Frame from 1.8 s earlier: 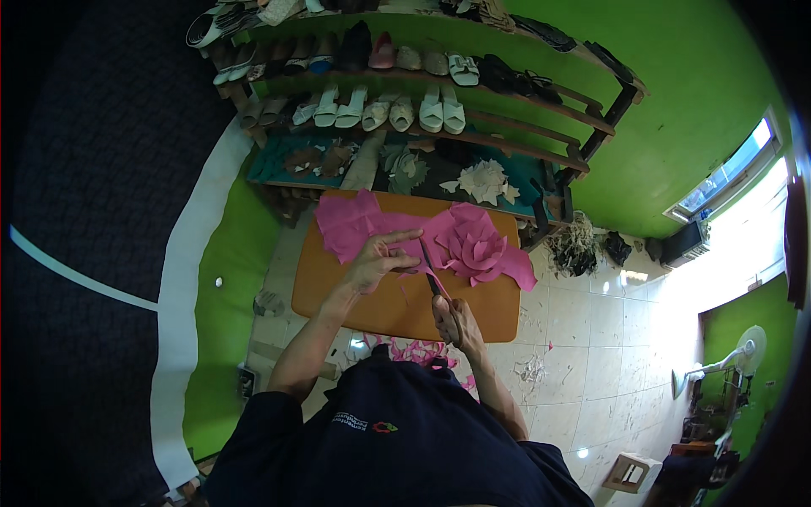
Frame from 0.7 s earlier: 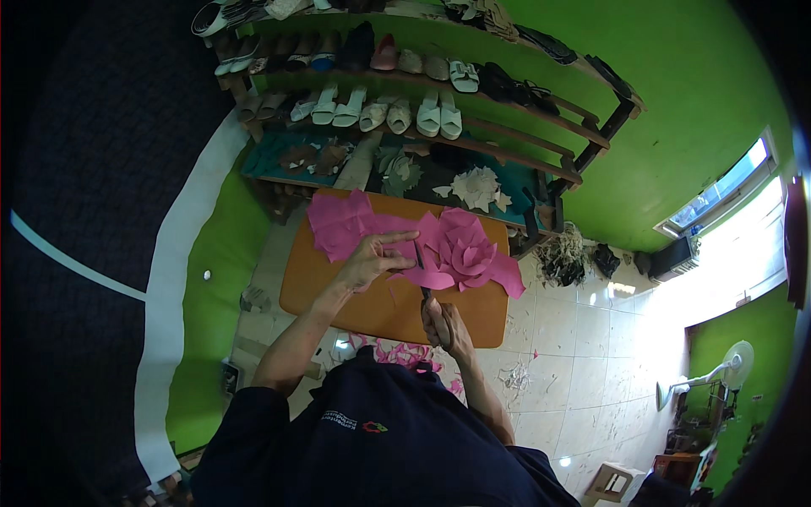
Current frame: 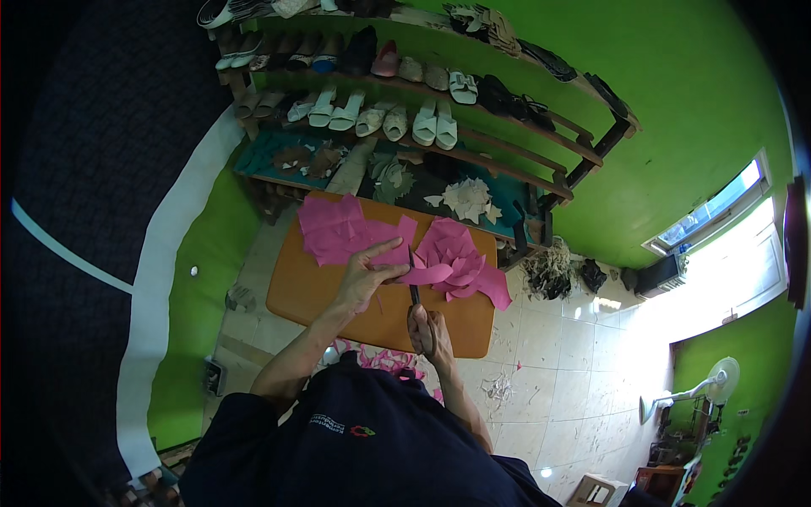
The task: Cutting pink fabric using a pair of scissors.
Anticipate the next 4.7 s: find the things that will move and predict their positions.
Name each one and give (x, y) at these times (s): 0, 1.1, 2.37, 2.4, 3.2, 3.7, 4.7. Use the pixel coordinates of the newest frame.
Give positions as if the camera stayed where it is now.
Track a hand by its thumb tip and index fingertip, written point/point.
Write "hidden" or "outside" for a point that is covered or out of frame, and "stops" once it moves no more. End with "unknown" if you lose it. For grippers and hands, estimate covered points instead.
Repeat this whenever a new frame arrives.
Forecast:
narrow pink fabric piece: (405, 259) (402, 259) (404, 261) (404, 261) (405, 271) (406, 284) (401, 286)
left hand: (403, 271)/(400, 241) (394, 268)/(395, 240) (403, 276)/(399, 245) (404, 276)/(399, 245) (401, 268)/(398, 248) (408, 279)/(405, 258) (401, 278)/(401, 257)

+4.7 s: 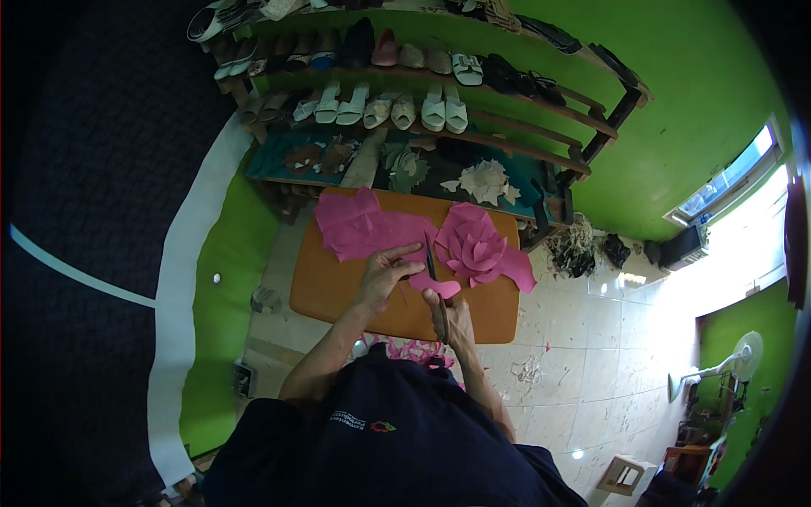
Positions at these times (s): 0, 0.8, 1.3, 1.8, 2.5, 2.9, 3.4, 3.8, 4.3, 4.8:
black scissors: (435, 279) (435, 288) (448, 329) (488, 361) (481, 351) (475, 350) (458, 336) (420, 315) (400, 310) (399, 312)
narrow pink fabric piece: (422, 276) (409, 283) (415, 303) hidden hidden hidden hidden hidden hidden hidden
small pink fabric scrap: (415, 278) (415, 278) (415, 278) (402, 263) (421, 331) hidden hidden hidden hidden hidden
left hand: (421, 268)/(420, 246) (411, 272)/(417, 251) (415, 296)/(425, 277) (430, 273)/(424, 254) (428, 359)/(429, 345) (423, 346)/(421, 342) (385, 316)/(385, 310) (330, 248)/(328, 248) (325, 228)/(321, 233) (325, 222)/(316, 217)
right hand: (426, 290)/(435, 312) (428, 301)/(443, 328) (438, 335)/(438, 332) (480, 359)/(477, 382) (479, 355)/(484, 376) (472, 360)/(480, 368) (459, 344)/(464, 345) (418, 325)/(429, 328) (390, 315)/(405, 328) (391, 318)/(405, 331)

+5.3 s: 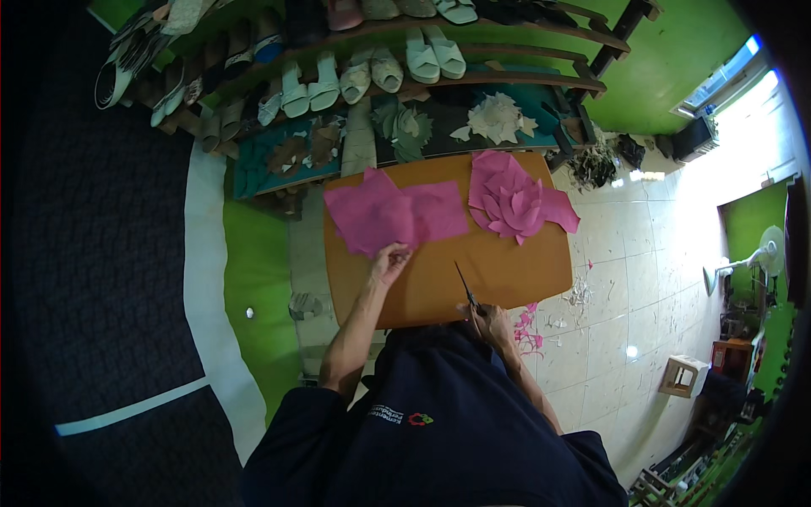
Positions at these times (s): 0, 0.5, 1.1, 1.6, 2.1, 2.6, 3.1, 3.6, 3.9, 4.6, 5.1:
black scissors: (471, 299) (515, 259) (482, 316) (494, 300) (508, 292) (510, 291) (510, 286) (513, 282) (512, 284) (512, 279) (503, 290)
wide pink fabric piece: (383, 219) (458, 254) (446, 263) (484, 227) (511, 234) (510, 236) (510, 229) (515, 226) (506, 226) (513, 235) (496, 263)
left hand: (401, 246)/(400, 245) (443, 284)/(440, 267) (427, 280)/(417, 264) (474, 254)/(471, 218) (494, 263)/(496, 214) (496, 264)/(496, 215) (494, 259)/(495, 212) (500, 254)/(498, 206) (490, 253)/(491, 206) (502, 257)/(498, 204) (466, 259)/(487, 223)
right hand: (466, 306)/(477, 314) (488, 266)/(499, 271) (478, 331)/(486, 333) (493, 317)/(493, 319) (499, 317)/(509, 313) (501, 318)/(511, 312) (499, 315)/(514, 313) (499, 312)/(520, 311) (502, 312)/(522, 311) (503, 306)/(520, 307) (504, 322)/(524, 318)

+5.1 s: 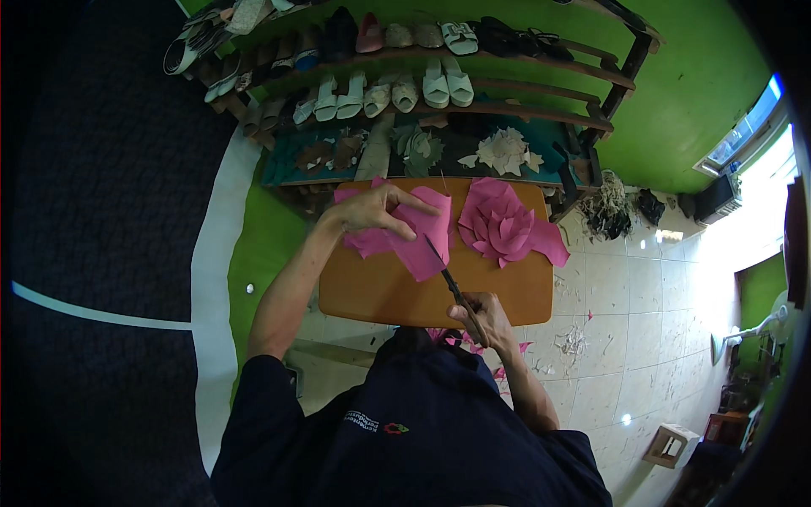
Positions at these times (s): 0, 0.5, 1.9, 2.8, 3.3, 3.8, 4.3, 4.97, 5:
left hand: (413, 240)/(438, 213) (419, 258)/(447, 228) (421, 244)/(444, 217) (422, 249)/(447, 222) (421, 243)/(444, 219) (422, 242)/(442, 216) (420, 237)/(436, 211) (423, 245)/(438, 215) (423, 245)/(438, 215)
right hand: (444, 310)/(472, 317) (451, 303)/(462, 319) (448, 296)/(469, 318) stops

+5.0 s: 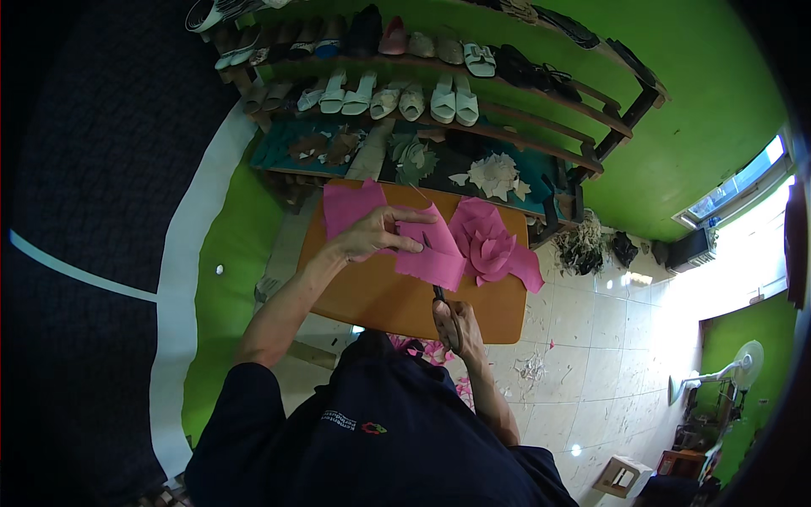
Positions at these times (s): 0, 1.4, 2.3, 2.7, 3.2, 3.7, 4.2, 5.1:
wide pink fabric piece: (428, 247) (429, 249) (436, 241) (434, 238) (435, 240) (433, 242) (436, 238) (440, 230)
left hand: (417, 251)/(435, 225) (415, 259)/(437, 230) (426, 253)/(440, 218) (417, 250)/(433, 220) (417, 254)/(435, 221) (418, 257)/(439, 225) (424, 253)/(439, 219) (428, 239)/(432, 208)

